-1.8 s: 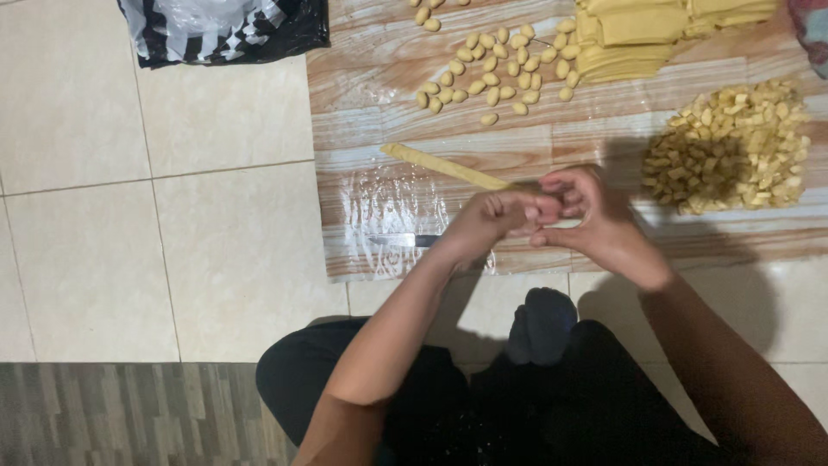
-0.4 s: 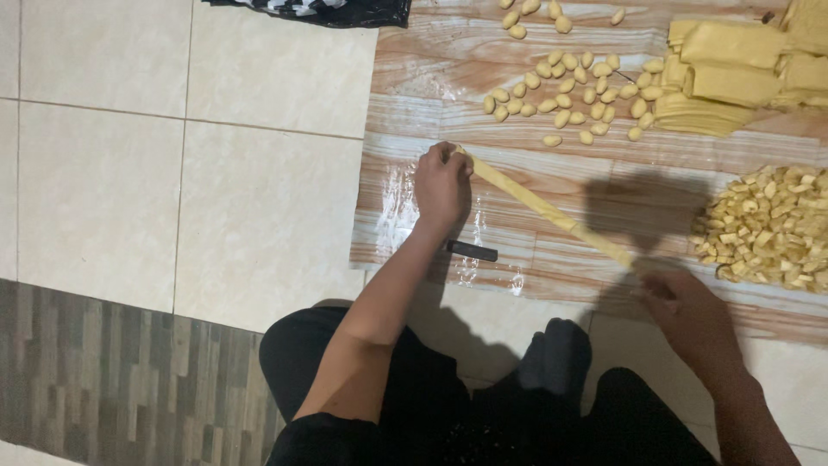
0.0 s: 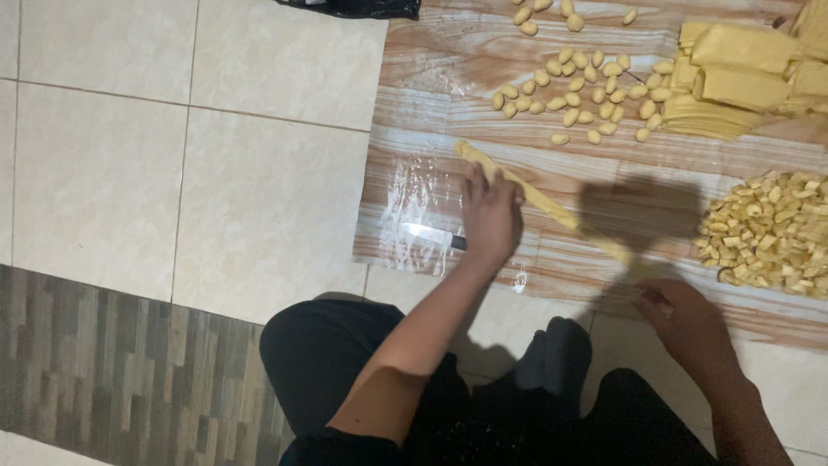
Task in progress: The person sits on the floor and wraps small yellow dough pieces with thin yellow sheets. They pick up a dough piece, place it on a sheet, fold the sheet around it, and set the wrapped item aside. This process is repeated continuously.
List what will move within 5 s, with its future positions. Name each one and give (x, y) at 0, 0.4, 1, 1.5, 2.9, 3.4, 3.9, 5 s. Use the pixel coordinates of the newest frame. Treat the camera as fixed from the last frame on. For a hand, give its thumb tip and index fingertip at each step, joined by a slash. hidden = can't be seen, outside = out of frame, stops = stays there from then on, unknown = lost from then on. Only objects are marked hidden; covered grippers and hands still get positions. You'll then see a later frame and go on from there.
long yellow dough strip: (554, 210) (593, 236) (389, 101) hidden hidden hidden hidden outside
small yellow dough piece: hidden hidden hidden hidden (722, 244) (692, 267) (694, 268) hidden
left hand: (513, 194)/(514, 195) (736, 296)/(741, 295) (125, 1)/outside (622, 236)/(622, 110) (718, 269)/(714, 240) (694, 267)/(688, 249) (708, 291)/(721, 257) (608, 241)/(630, 211)
right hand: (639, 301)/(647, 289) (653, 266)/(655, 236) (450, 130)/(454, 125) (665, 237)/(668, 221) (710, 256)/(734, 238) (680, 300)/(704, 263) (694, 286)/(707, 248) (624, 261)/(627, 253)

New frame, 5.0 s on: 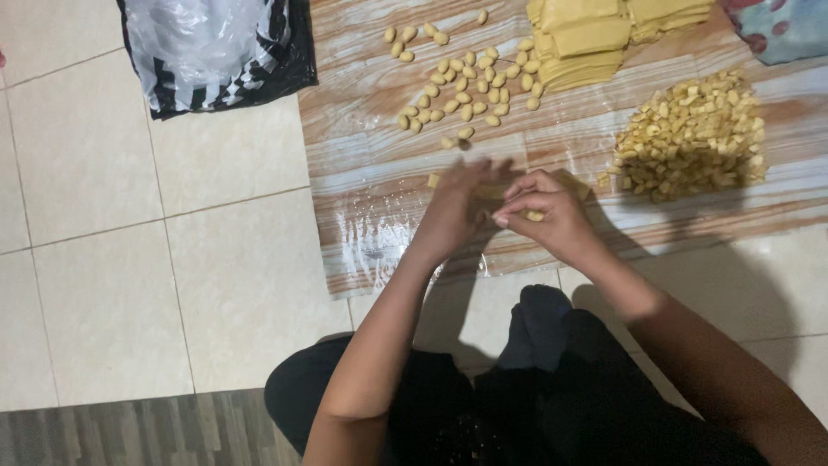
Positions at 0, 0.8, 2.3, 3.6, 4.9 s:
long yellow dough strip: (498, 193) (516, 192) (484, 191) (433, 193) (513, 193)
small yellow dough piece: hidden hidden (492, 197) (495, 228) (504, 222)
left hand: (487, 208)/(491, 177) (507, 233)/(497, 223) (497, 206)/(480, 190) (491, 230)/(488, 204) (511, 235)/(516, 228)
right hand: (506, 219)/(506, 212) (598, 179)/(596, 170) (514, 213)/(513, 201) (505, 241)/(491, 217) (580, 166)/(582, 153)

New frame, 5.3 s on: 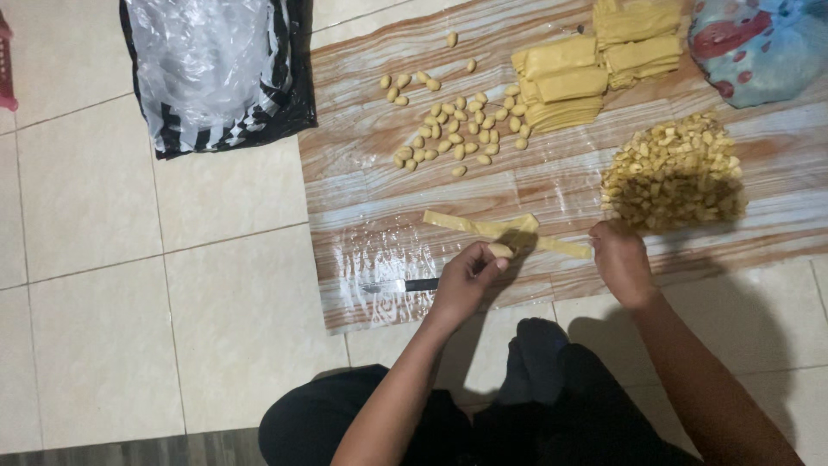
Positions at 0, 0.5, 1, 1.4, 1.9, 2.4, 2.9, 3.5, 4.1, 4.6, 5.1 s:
long yellow dough strip: (507, 232) (471, 227) (457, 229) (482, 232) (450, 221) (469, 231) (503, 232) (510, 230) (487, 218) (504, 254) (431, 229)
small yellow dough piece: hidden hidden hidden hidden hidden hidden hidden hidden (485, 215) (484, 249) (487, 248)
left hand: (505, 263)/(500, 264) (526, 259)/(516, 242) (507, 263)/(507, 248) (506, 269)/(499, 261) (494, 256)/(486, 237) (491, 254)/(489, 255) (486, 218)/(485, 169) (514, 242)/(510, 237) (489, 226)/(478, 209) (483, 249)/(478, 235) (490, 256)/(494, 235)
right hand: (595, 238)/(591, 236) (531, 249)/(528, 241) (510, 273)/(507, 254) (511, 272)/(512, 264) (506, 269)/(499, 249) (499, 268)/(500, 257) (516, 238)/(515, 233) (611, 161)/(614, 163) (499, 241)/(500, 224) (488, 274)/(487, 241) (498, 259)/(490, 231)

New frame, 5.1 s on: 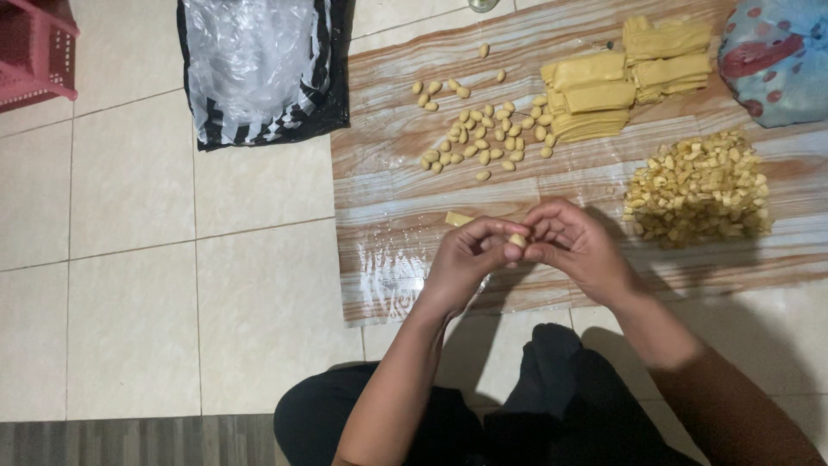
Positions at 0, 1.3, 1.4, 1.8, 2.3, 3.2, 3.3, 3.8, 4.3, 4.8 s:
long yellow dough strip: (463, 221) (523, 243) (534, 246) (588, 220) (545, 209) (548, 241) (550, 237) (564, 237) (531, 237) (543, 236)
small yellow dough piece: (517, 241) (366, 121) stops
small yellow dough piece: hidden hidden hidden hidden (549, 205) (543, 230) (547, 228) (534, 235) hidden hidden
left hand: (519, 249)/(524, 230) (531, 261)/(534, 248) (548, 255)/(554, 255) (603, 240)/(596, 226) (549, 216)/(543, 198) (546, 242)/(551, 220) (545, 236)/(547, 213) (533, 225)/(527, 215) (517, 198)/(520, 196) (457, 103)/(455, 90)
right hand: (527, 253)/(520, 226) (545, 219)/(545, 212) (582, 202)/(589, 183) (576, 210)/(579, 196) (550, 218)/(566, 185) (555, 234)/(556, 224) (554, 237)/(555, 213) (542, 245)/(543, 226) (541, 221)/(545, 217) (576, 240)/(577, 237)

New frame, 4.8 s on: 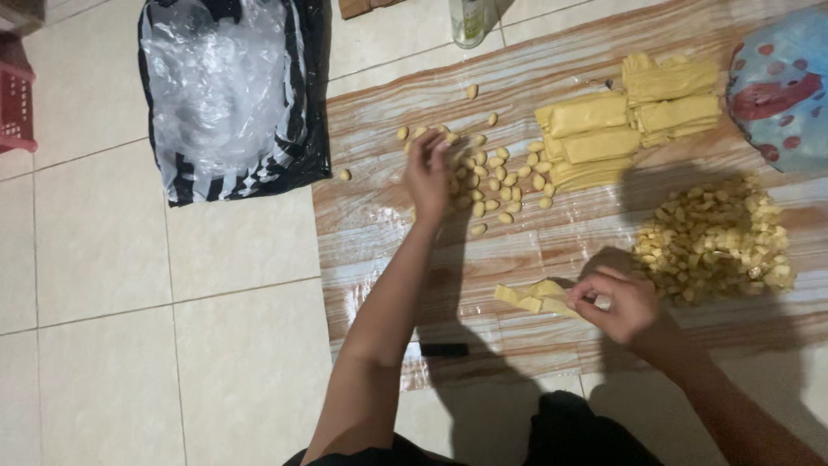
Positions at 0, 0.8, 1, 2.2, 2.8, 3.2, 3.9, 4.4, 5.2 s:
long yellow dough strip: (538, 298) (541, 306) (545, 304) (607, 281) (577, 350) (530, 308) (545, 308) (515, 310) (530, 370)
small yellow dough piece: hidden hidden hidden hidden hidden (566, 262) (582, 271) (520, 310) (508, 362)
left hand: (439, 151)/(436, 137) (394, 164)/(391, 156) (441, 136)/(436, 120) (612, 304)/(594, 298) (572, 313)/(559, 302) (496, 285)/(492, 276) (522, 290)/(522, 283) (532, 338)/(512, 292) (508, 363)/(503, 339)
right hand: (574, 307)/(575, 303) (599, 333)/(604, 329) (602, 332)/(608, 327) (655, 221)/(653, 219) (558, 272)/(564, 258) (574, 270)/(576, 257) (589, 279)/(597, 271) (538, 315)/(539, 305) (511, 386)/(514, 350)

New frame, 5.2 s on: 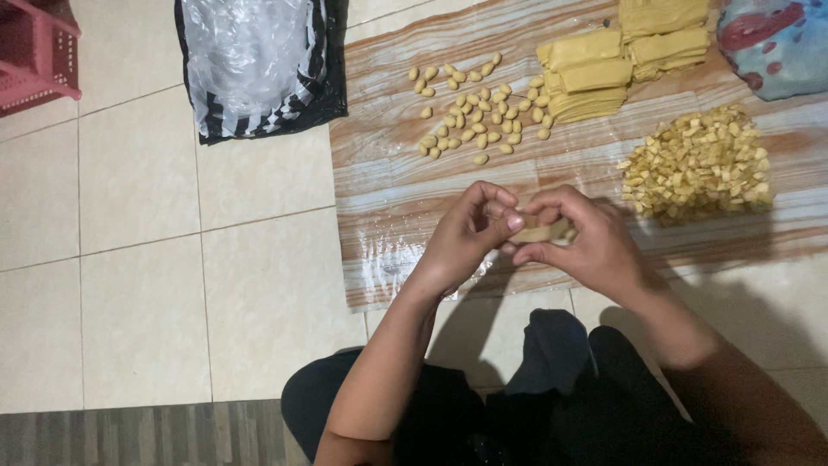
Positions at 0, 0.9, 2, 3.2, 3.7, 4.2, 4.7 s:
long yellow dough strip: (538, 233) (543, 229) (546, 229) (568, 235) (558, 233) (566, 232) (560, 238)
left hand: (519, 221)/(516, 207) (522, 225)/(515, 207) (540, 257)/(546, 249) (538, 229)/(551, 226) (535, 229)/(534, 229) (549, 247)/(553, 220) (542, 227)/(537, 207)
right hand: (522, 247)/(525, 218) (529, 241)/(530, 219) (596, 178)/(597, 166) (540, 242)/(536, 218) (547, 242)/(555, 233) (552, 240)/(554, 214) (546, 256)/(545, 215)

